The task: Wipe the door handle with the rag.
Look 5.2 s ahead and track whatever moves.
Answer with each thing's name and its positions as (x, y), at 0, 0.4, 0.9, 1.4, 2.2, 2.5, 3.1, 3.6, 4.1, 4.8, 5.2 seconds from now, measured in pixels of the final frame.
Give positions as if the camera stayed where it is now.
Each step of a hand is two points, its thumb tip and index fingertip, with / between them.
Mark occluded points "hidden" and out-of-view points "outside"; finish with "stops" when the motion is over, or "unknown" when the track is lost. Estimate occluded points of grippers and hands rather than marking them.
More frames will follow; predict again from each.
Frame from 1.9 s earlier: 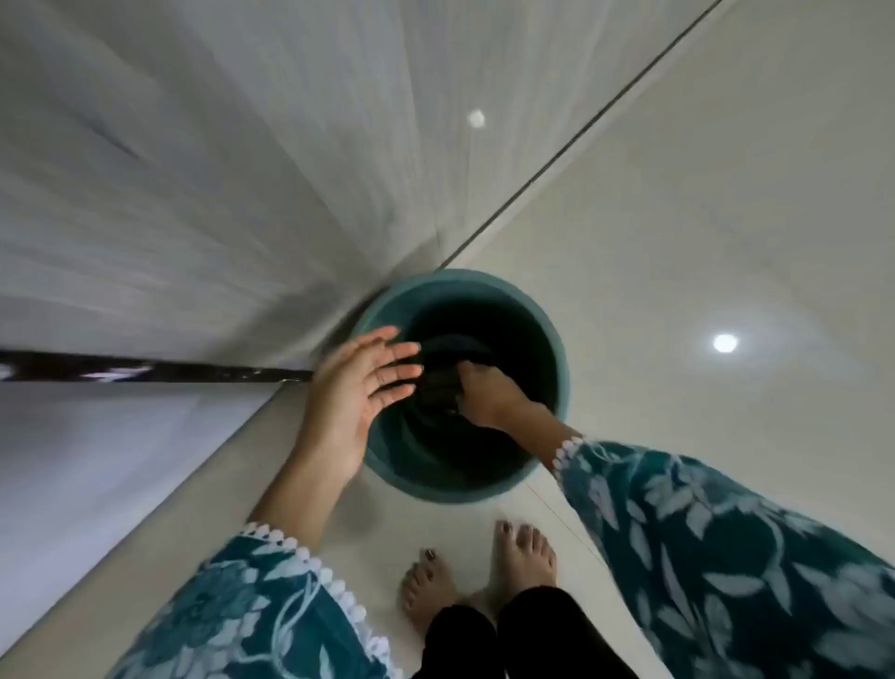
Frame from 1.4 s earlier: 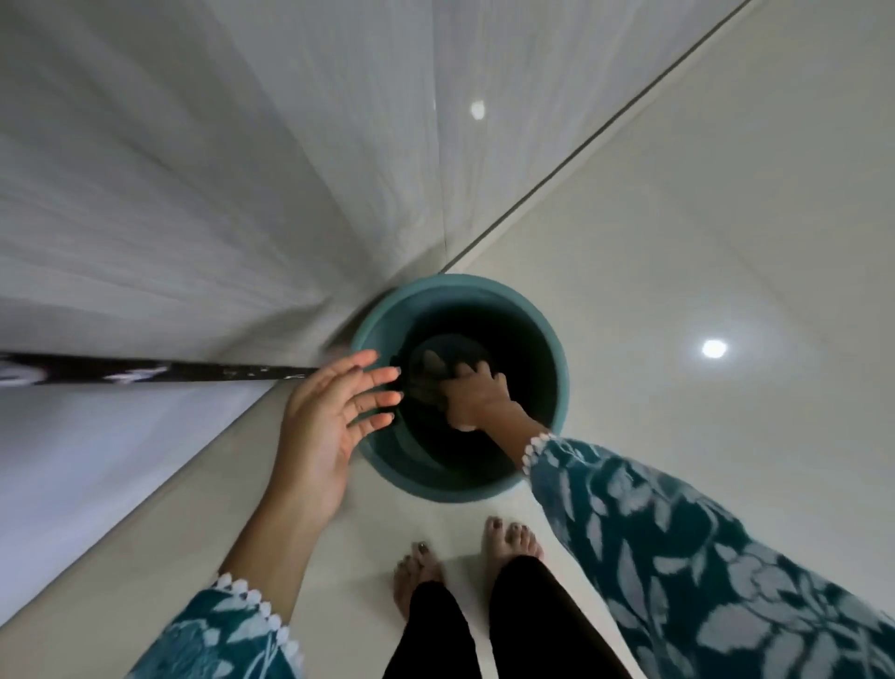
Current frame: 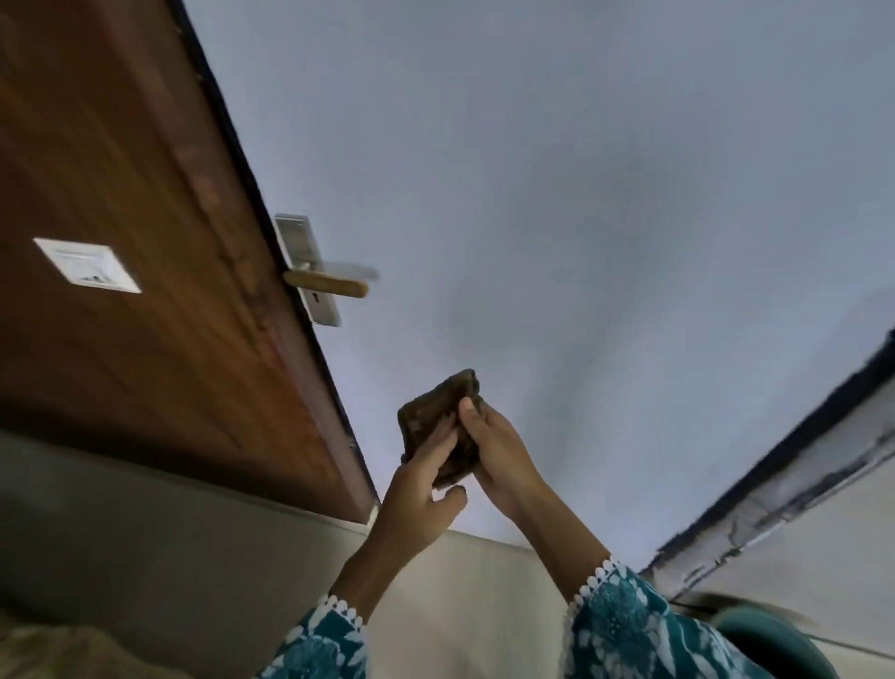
dark brown rag: (438, 423) (362, 379) (337, 328) (340, 314) (345, 273) (316, 268) (299, 266) (305, 267) (297, 264) (316, 285) (299, 261)
left hand: (464, 485)/(472, 417) (352, 364)/(350, 367) (338, 312)/(342, 309) (282, 295)/(302, 278) (214, 207)/(183, 161) (217, 208)/(183, 161) (216, 208)/(187, 163) (220, 210)/(186, 164) (217, 210)/(182, 164) (222, 215)/(184, 171) (228, 216)/(191, 172)
right hand: (459, 399)/(439, 408) (363, 339)/(354, 345) (331, 302)/(328, 287) (341, 308)/(338, 266) (342, 299)/(334, 278) (311, 300)/(307, 275) (293, 272)/(296, 264) (310, 293)/(296, 264) (296, 269)/(293, 270) (272, 284)/(275, 295) (298, 281)/(288, 278)

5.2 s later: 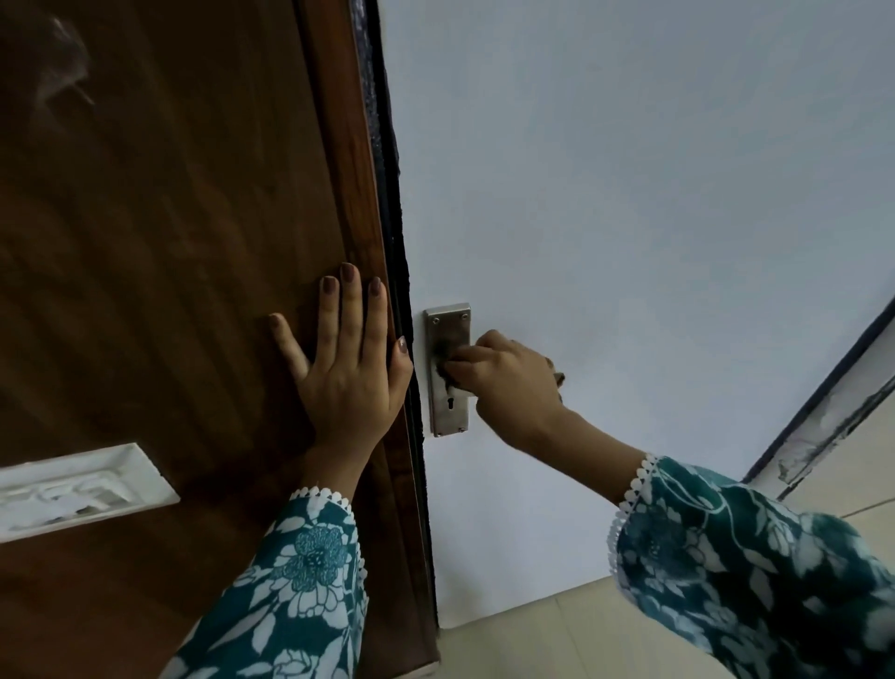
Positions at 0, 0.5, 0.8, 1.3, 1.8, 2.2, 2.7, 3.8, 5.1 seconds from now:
dark brown rag: (461, 363) (459, 361) (619, 410) (552, 407) (551, 413) (504, 437) (464, 446) (461, 468) (506, 413)
right hand: (491, 387)/(459, 389) (490, 380)/(452, 383) (616, 384)/(586, 374) (570, 383)/(551, 353) (571, 385)/(559, 358) (523, 411)/(518, 385) (468, 420)/(466, 391) (462, 432)/(451, 420) (513, 405)/(523, 382)

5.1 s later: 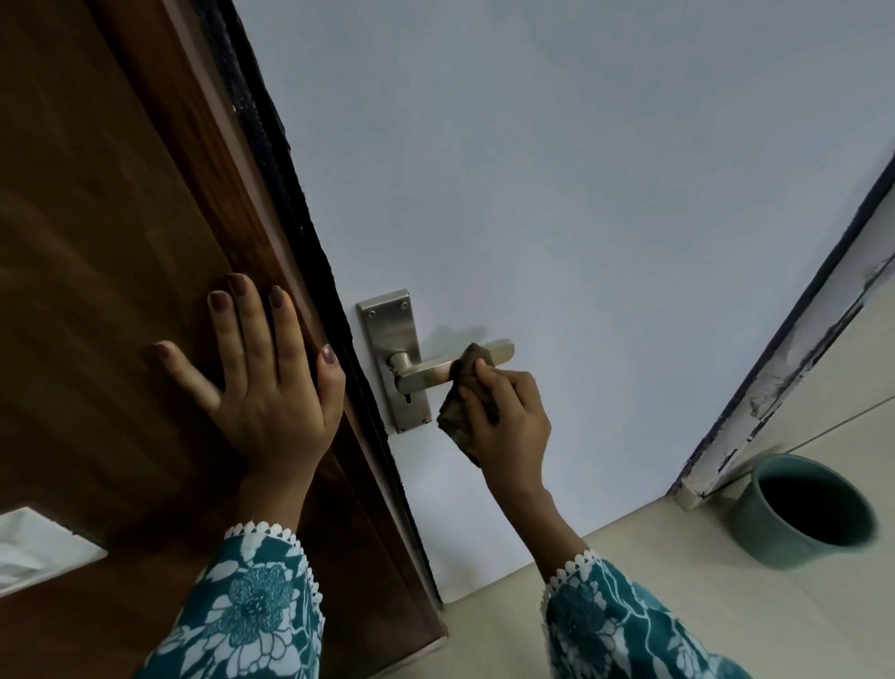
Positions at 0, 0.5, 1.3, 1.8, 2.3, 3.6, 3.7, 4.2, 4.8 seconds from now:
dark brown rag: (466, 402) (439, 406) (491, 397) (473, 395) (418, 408) (476, 353) (436, 370) stops
left hand: (313, 342)/(266, 289) (316, 340)/(269, 287) (320, 351)/(271, 300) stops
right hand: (472, 393)/(481, 365) (450, 395)/(454, 370) (498, 384)/(504, 361) (480, 386)/(481, 364) (422, 400)/(421, 384) (489, 336)/(485, 313) (435, 356)/(422, 330) (451, 369)/(412, 362) (412, 403)/(404, 346)

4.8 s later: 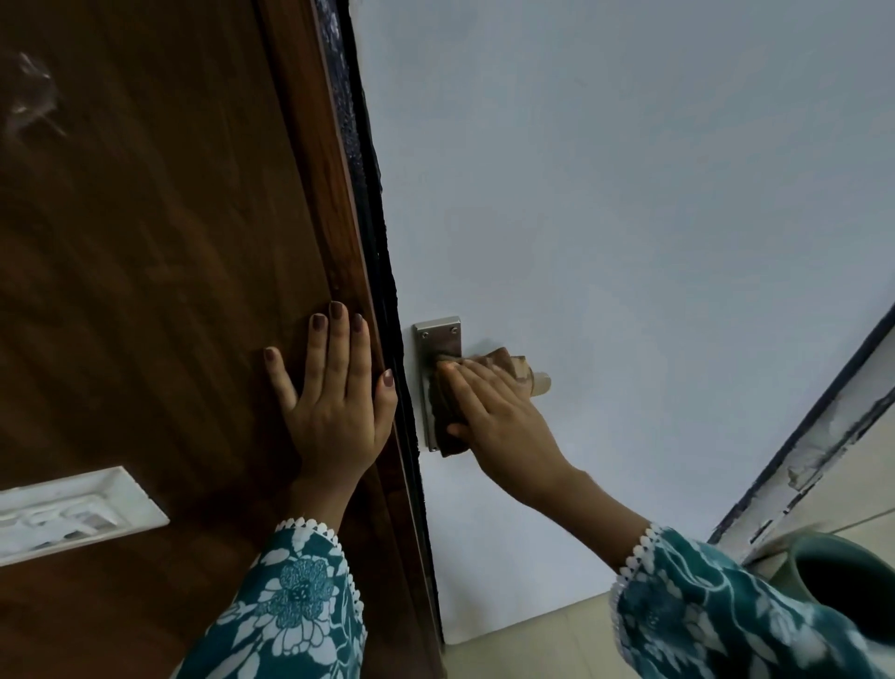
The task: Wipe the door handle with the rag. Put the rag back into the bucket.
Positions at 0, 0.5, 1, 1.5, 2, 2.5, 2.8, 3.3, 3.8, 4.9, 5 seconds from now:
dark brown rag: (471, 392) (493, 391) (461, 387) (537, 388) (502, 409) (485, 420) (486, 418) (441, 445) (612, 457) outside outside
left hand: (382, 365)/(355, 316) (383, 367)/(357, 318) (382, 365)/(353, 317) (383, 368)/(356, 320) (380, 366)/(354, 319) (382, 367)/(354, 320) (381, 367)/(356, 320) (380, 365)/(352, 315) (587, 434)/(552, 405) (819, 453)/(820, 453) (848, 462)/(851, 465)
right hand: (452, 421)/(450, 367) (506, 400)/(494, 367) (439, 403)/(430, 381) (542, 394)/(532, 365) (530, 398)/(521, 380) (507, 404)/(498, 392) (514, 402)/(503, 388) (449, 429)/(438, 422) (621, 440)/(614, 448) outside outside

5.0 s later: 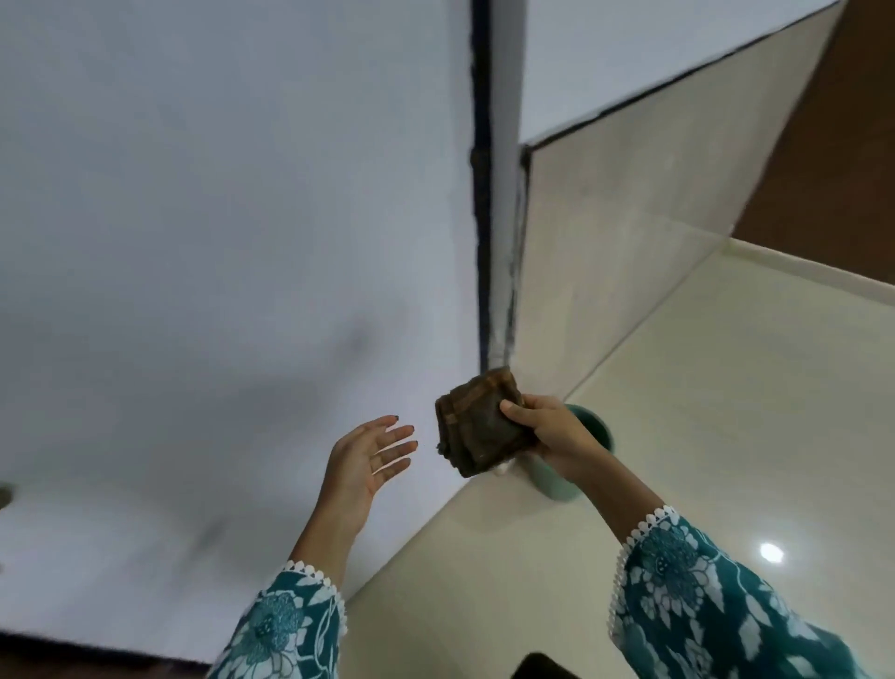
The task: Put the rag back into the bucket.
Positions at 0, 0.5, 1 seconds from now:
dark brown rag: (481, 421) (654, 385) (591, 430)
left hand: (385, 422)/(400, 418) (565, 374)/(573, 373) (553, 416)/(556, 413)
right hand: (500, 404)/(488, 408) (663, 376)/(659, 381) (592, 426)/(592, 428)

